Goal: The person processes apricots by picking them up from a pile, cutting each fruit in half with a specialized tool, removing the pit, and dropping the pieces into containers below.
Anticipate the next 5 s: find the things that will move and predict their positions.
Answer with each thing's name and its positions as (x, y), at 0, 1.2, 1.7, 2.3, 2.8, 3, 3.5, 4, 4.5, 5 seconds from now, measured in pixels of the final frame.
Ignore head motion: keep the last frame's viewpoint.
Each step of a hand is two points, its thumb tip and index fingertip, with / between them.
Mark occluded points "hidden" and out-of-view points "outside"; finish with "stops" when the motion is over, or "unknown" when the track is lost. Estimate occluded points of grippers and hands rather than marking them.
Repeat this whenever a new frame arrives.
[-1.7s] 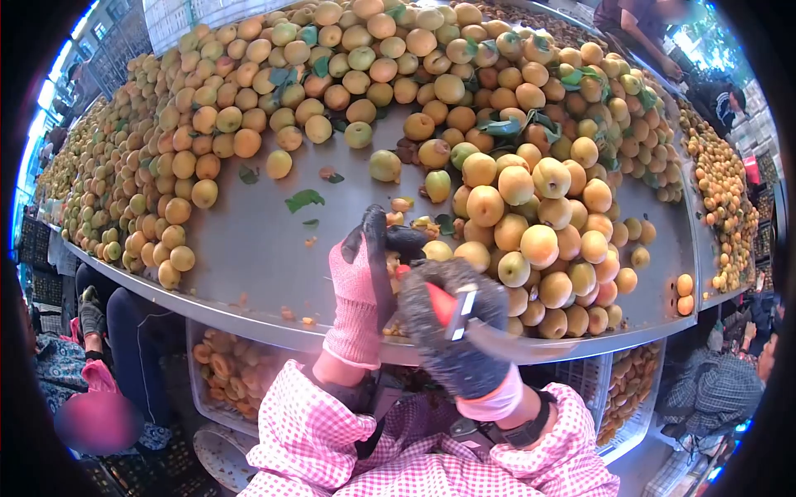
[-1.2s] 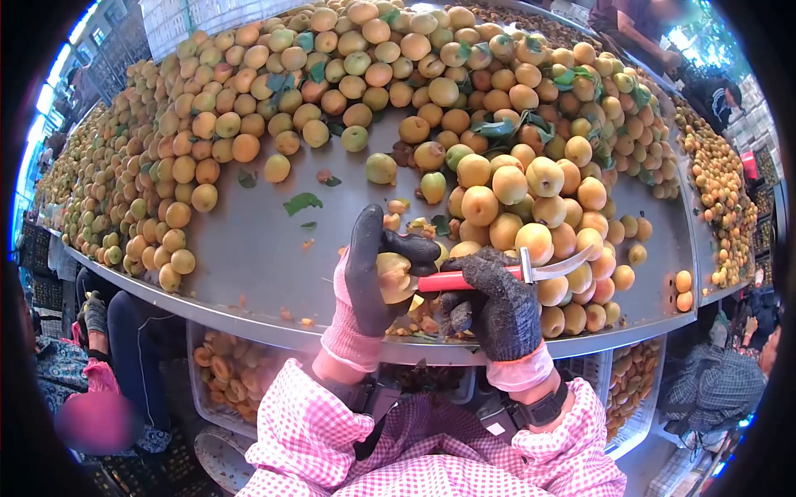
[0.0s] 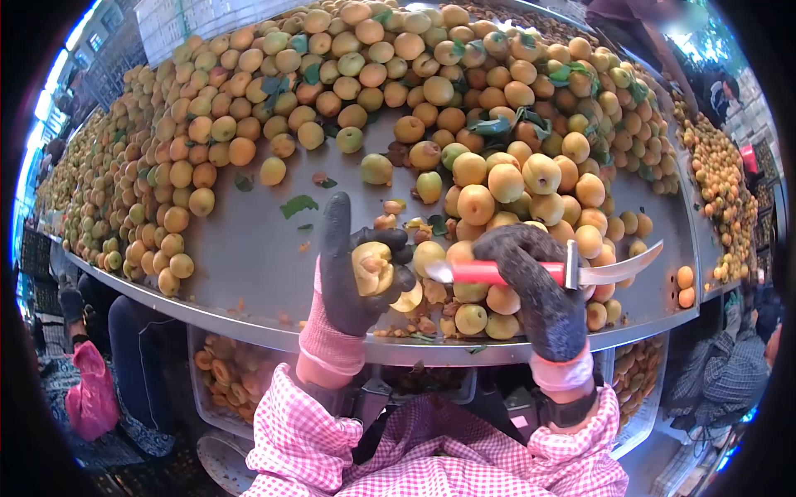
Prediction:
red-handled curved pitting knife: (562, 272) (469, 295) (456, 321) (479, 310) (476, 301) (476, 295) (464, 301) (471, 293) (452, 294) (443, 292)
cut yellow apricot: (372, 268) (380, 276) (409, 271) (420, 265) (434, 273) (441, 278) (419, 282) (427, 283) (434, 294) (417, 284)
left hand: (401, 262)/(353, 200) (394, 287)/(368, 226) (382, 250)/(406, 250) (407, 263)/(413, 246) (420, 259)/(434, 248) (443, 285)/(435, 249) (388, 240)/(429, 250) (464, 289)/(460, 262) (438, 283)/(447, 273) (458, 319)/(449, 269)
right hand: (479, 279)/(472, 250) (463, 319)/(460, 302) (440, 336)/(449, 321) (463, 329)/(472, 316) (456, 318)/(464, 308) (466, 320)/(468, 310) (457, 325)/(460, 320) (465, 328)/(468, 320) (450, 328)/(445, 300) (445, 332)/(435, 310)

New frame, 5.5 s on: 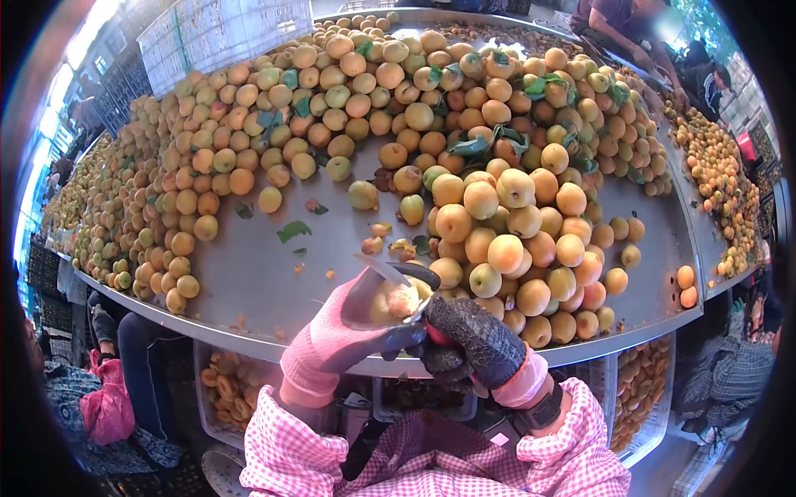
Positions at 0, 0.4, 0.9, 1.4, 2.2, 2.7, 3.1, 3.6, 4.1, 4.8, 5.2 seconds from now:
red-handled curved pitting knife: (423, 311) (453, 286) (472, 247) (372, 281) (338, 172) (385, 294) outside outside outside outside outside
cut yellow apricot: (397, 301) (377, 283) (321, 303) (264, 307) (309, 296) (215, 324) hidden hidden hidden hidden hidden
yellow apricot half: hidden hidden (382, 314) (366, 328) (273, 283) (182, 323) hidden hidden hidden hidden hidden
green-yellow apricot: (363, 195) (363, 195) (363, 195) (363, 195) (361, 194) (401, 296) (411, 470) (450, 476) (424, 490) (395, 456) outside
left hand: (418, 334)/(415, 285) (403, 294)/(405, 264) (335, 284)/(340, 271) (226, 276)/(264, 264) (279, 268)/(317, 260) (186, 311)/(207, 287) (183, 405)/(167, 386) outside outside outside unknown
right hand: (436, 311)/(422, 346) (460, 298)/(438, 317) (442, 281)/(453, 266) (375, 320)/(380, 287) (345, 201)/(347, 178) (333, 346)/(355, 296) outside/(410, 496) outside outside outside outside

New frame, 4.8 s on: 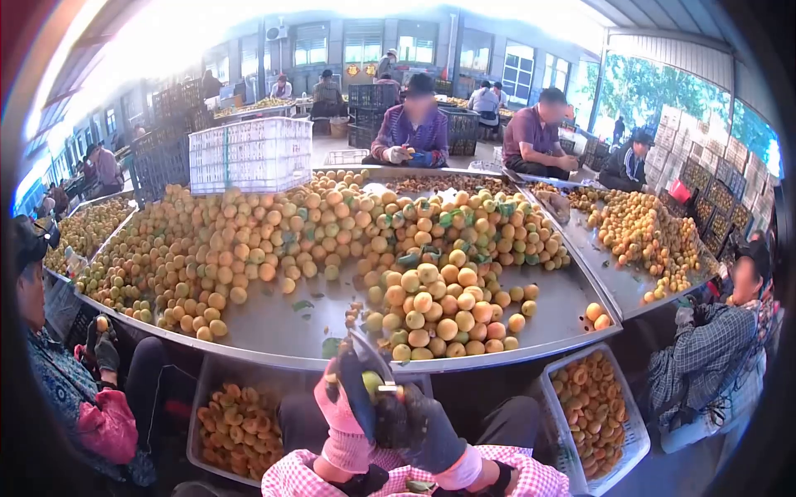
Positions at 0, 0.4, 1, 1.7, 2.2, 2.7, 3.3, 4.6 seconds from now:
red-handled curved pitting knife: (392, 388) (432, 397) (430, 406) (415, 395) (403, 333) (380, 314) (379, 317) hidden
green-yellow apricot: (369, 386) (384, 363) (395, 377) (389, 376) (386, 313) (368, 311) (365, 321) hidden
left hand: (368, 378)/(363, 363) (381, 341)/(371, 307) (373, 351)/(396, 328) (392, 364)/(378, 320) (377, 292)/(392, 288) (362, 290)/(370, 288) (368, 299)/(369, 300) (372, 295)/(371, 288)
right hand: (384, 411)/(382, 400) (429, 414)/(417, 413) (419, 422)/(422, 386) (413, 411)/(409, 402) (402, 350)/(394, 341) (375, 326)/(375, 323) (377, 326)/(379, 322) (401, 302)/(403, 290)

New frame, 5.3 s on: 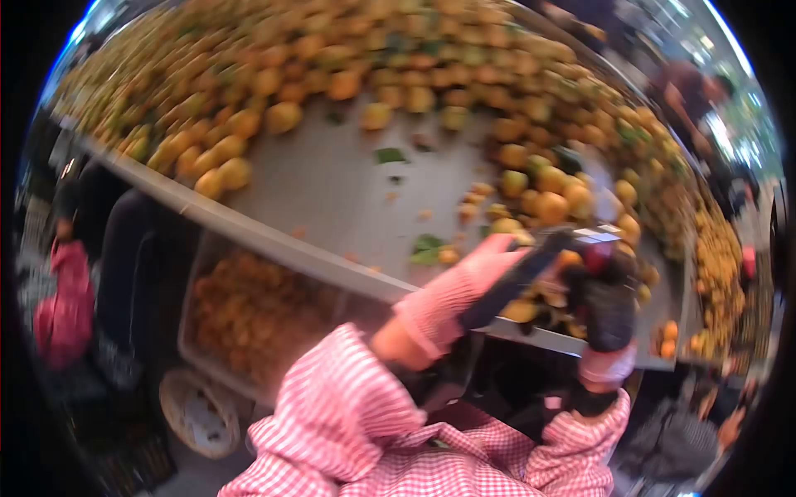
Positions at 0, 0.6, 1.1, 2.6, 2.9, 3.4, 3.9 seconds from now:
red-handled curved pitting knife: (598, 239) (682, 330) (678, 344) (634, 317) (643, 291) (646, 290) (656, 306)
green-yellow apricot: hidden (577, 266) (597, 276) (576, 268) (577, 274) (560, 258) (548, 266)
left hand: (521, 284)/(553, 244) (584, 276)/(589, 249) (616, 281)/(610, 250) (584, 288)/(591, 248) (592, 301)/(591, 267) (572, 274)/(579, 242) (561, 254)/(561, 223)
right hand: (599, 273)/(602, 250) (655, 304)/(659, 294) (655, 314)/(649, 304) (612, 287)/(613, 279) (615, 277)/(606, 276) (618, 267)/(607, 266) (629, 273)/(620, 272)

